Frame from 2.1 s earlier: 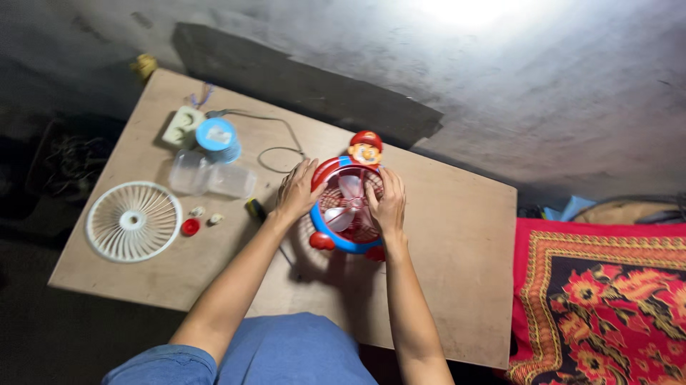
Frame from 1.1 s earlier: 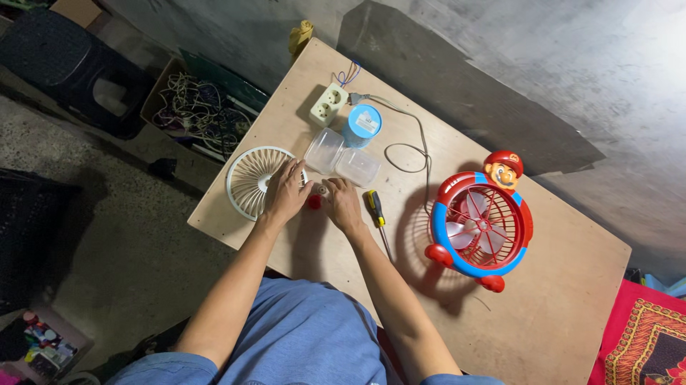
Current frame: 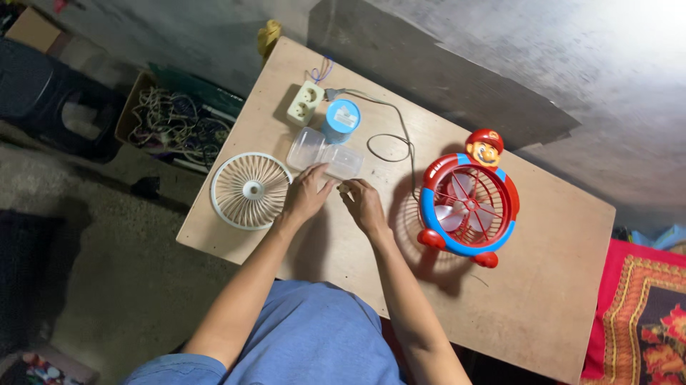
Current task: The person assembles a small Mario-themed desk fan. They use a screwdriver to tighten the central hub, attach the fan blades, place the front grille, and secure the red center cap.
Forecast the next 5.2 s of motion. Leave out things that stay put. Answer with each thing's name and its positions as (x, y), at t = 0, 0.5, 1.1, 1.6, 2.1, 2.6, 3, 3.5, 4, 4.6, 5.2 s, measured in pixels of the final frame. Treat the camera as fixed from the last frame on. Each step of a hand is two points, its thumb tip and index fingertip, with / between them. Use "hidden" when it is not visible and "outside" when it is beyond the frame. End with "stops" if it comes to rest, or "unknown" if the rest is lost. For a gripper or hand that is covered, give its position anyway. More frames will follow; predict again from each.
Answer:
small white plastic hub piece: (343, 187) (450, 195) (470, 201) (467, 201) (477, 209) (477, 209) (477, 209) (475, 208) (474, 207) hidden hidden
yellow and black screwdriver: (363, 207) (363, 207) (363, 207) (363, 207) (363, 207) (367, 203) (395, 195) (499, 178) (574, 191) (546, 199) (538, 205)
left hand: (333, 181)/(326, 162) (435, 194)/(436, 188) (456, 205)/(460, 195) (452, 204)/(454, 195) (417, 195)/(418, 181) (372, 193)/(370, 178) (377, 197)/(369, 174) (438, 194)/(446, 191) (478, 219)/(487, 199) (458, 209)/(466, 199) (463, 207)/(470, 199)
right hand: (343, 195)/(344, 182) (448, 201)/(456, 190) (466, 207)/(472, 195) (462, 207)/(468, 195) (438, 203)/(444, 187) (364, 207)/(368, 203) (391, 188)/(400, 176) (507, 180)/(518, 164) (556, 188)/(573, 176) (529, 198)/(544, 189) (518, 207)/(528, 195)

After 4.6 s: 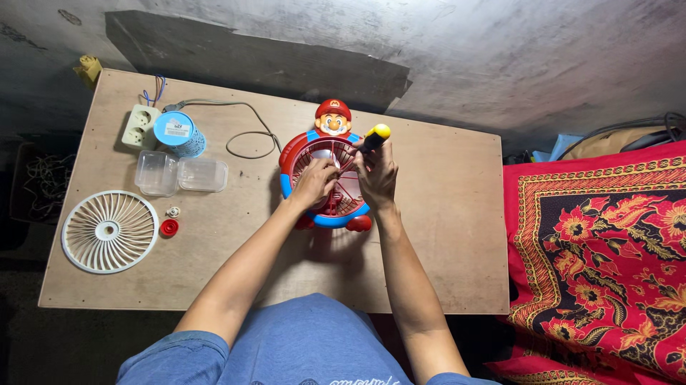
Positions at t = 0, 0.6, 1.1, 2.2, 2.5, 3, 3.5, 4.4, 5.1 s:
left hand: (334, 183)/(337, 171) (337, 180)/(340, 170) (343, 176)/(341, 170) (358, 167)/(354, 163) (355, 163)/(355, 160) (373, 153)/(356, 138) (367, 160)/(369, 133) (380, 169)/(373, 136) (371, 166)/(373, 139)
right hand: (358, 152)/(366, 140) (348, 165)/(351, 150) (342, 155)/(362, 148) (347, 139)/(380, 136) (368, 156)/(366, 131) (352, 133)/(388, 134) (363, 142)/(369, 130) (370, 142)/(383, 133) (374, 146)/(374, 135)

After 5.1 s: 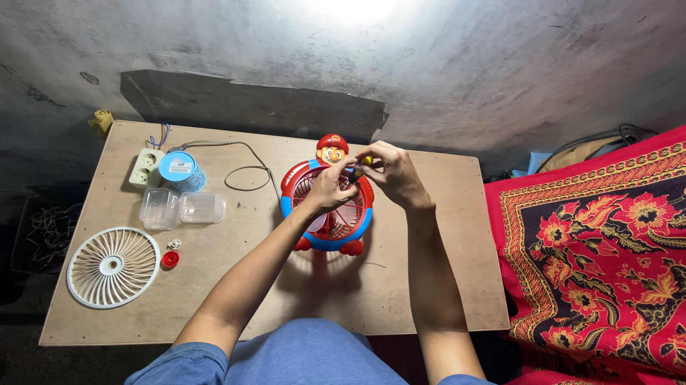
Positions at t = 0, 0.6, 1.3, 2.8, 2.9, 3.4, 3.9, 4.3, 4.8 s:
yellow and black screwdriver: (357, 171) (355, 180) (360, 186) (355, 180) (357, 179) (354, 180) (355, 180) (361, 184) (362, 184)
left hand: (358, 187)/(358, 162) (330, 218)/(331, 196) (329, 216)/(323, 191) (330, 217)/(326, 196) (328, 214)/(327, 196) (326, 212)/(325, 199) (327, 211)/(325, 202) stops
right hand: (357, 166)/(356, 157) (357, 177)/(360, 168) (366, 183)/(381, 181) (361, 171)/(361, 164) (357, 177)/(365, 169) (352, 184)/(360, 168) (363, 173)/(364, 167) (360, 183)/(369, 173) (367, 181)/(374, 177)

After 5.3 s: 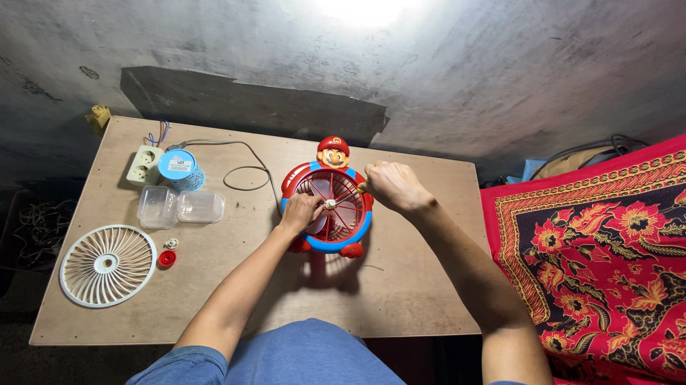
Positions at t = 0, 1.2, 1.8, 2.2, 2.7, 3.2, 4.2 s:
yellow and black screwdriver: (361, 187) (364, 186) (355, 185) (354, 185) (347, 185) (343, 182) (333, 175)
left hand: (322, 206)/(320, 202) (322, 207)/(320, 203) (323, 206)/(320, 202) (322, 206)/(320, 202) (324, 205)/(322, 203) (324, 205)/(322, 198) (338, 182)/(338, 179)
right hand: (361, 191)/(375, 182) (370, 188)/(375, 183) (361, 189)/(360, 179) (360, 188)/(359, 180) (353, 185)/(343, 188) (343, 187)/(347, 166) (333, 173)/(326, 156)

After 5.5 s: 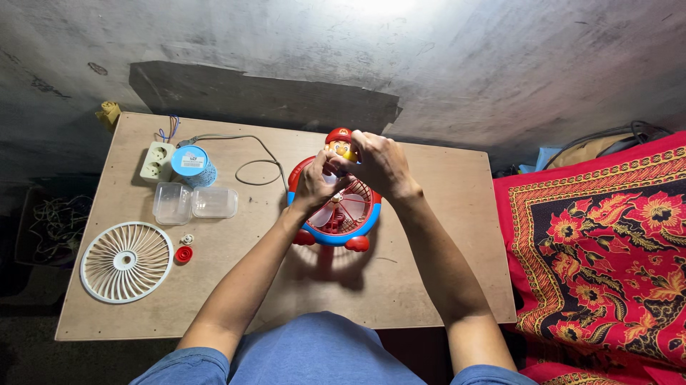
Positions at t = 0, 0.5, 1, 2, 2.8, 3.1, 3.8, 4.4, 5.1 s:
right hand: (332, 162)/(353, 148) (338, 165)/(339, 151) (333, 163)/(347, 144) (339, 169)/(332, 147) (339, 167)/(334, 148) (335, 164)/(345, 151) (340, 166)/(342, 149) (338, 167)/(332, 152) (340, 166)/(334, 146)

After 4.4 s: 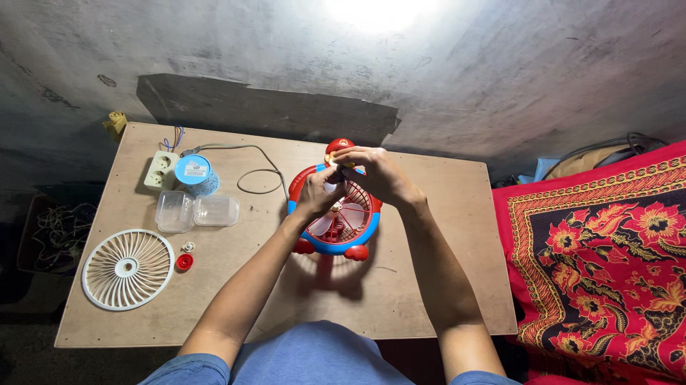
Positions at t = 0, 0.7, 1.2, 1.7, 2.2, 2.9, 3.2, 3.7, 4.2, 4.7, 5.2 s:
left hand: (349, 182)/(345, 176) (349, 183)/(342, 176) (354, 183)/(337, 173) (348, 184)/(343, 171) (349, 185)/(340, 177) (348, 184)/(341, 175) (347, 182)/(345, 175) (351, 181)/(337, 169) (352, 189)/(340, 161) (350, 183)/(343, 172) (352, 182)/(336, 173)
right hand: (339, 174)/(333, 159) (341, 173)/(335, 154) (331, 164)/(349, 160) (339, 172)/(336, 156) (334, 174)/(339, 149) (331, 171)/(340, 153) (342, 174)/(332, 160) (331, 167)/(345, 152) (340, 172)/(345, 159) (344, 177)/(333, 155) (335, 166)/(348, 152)

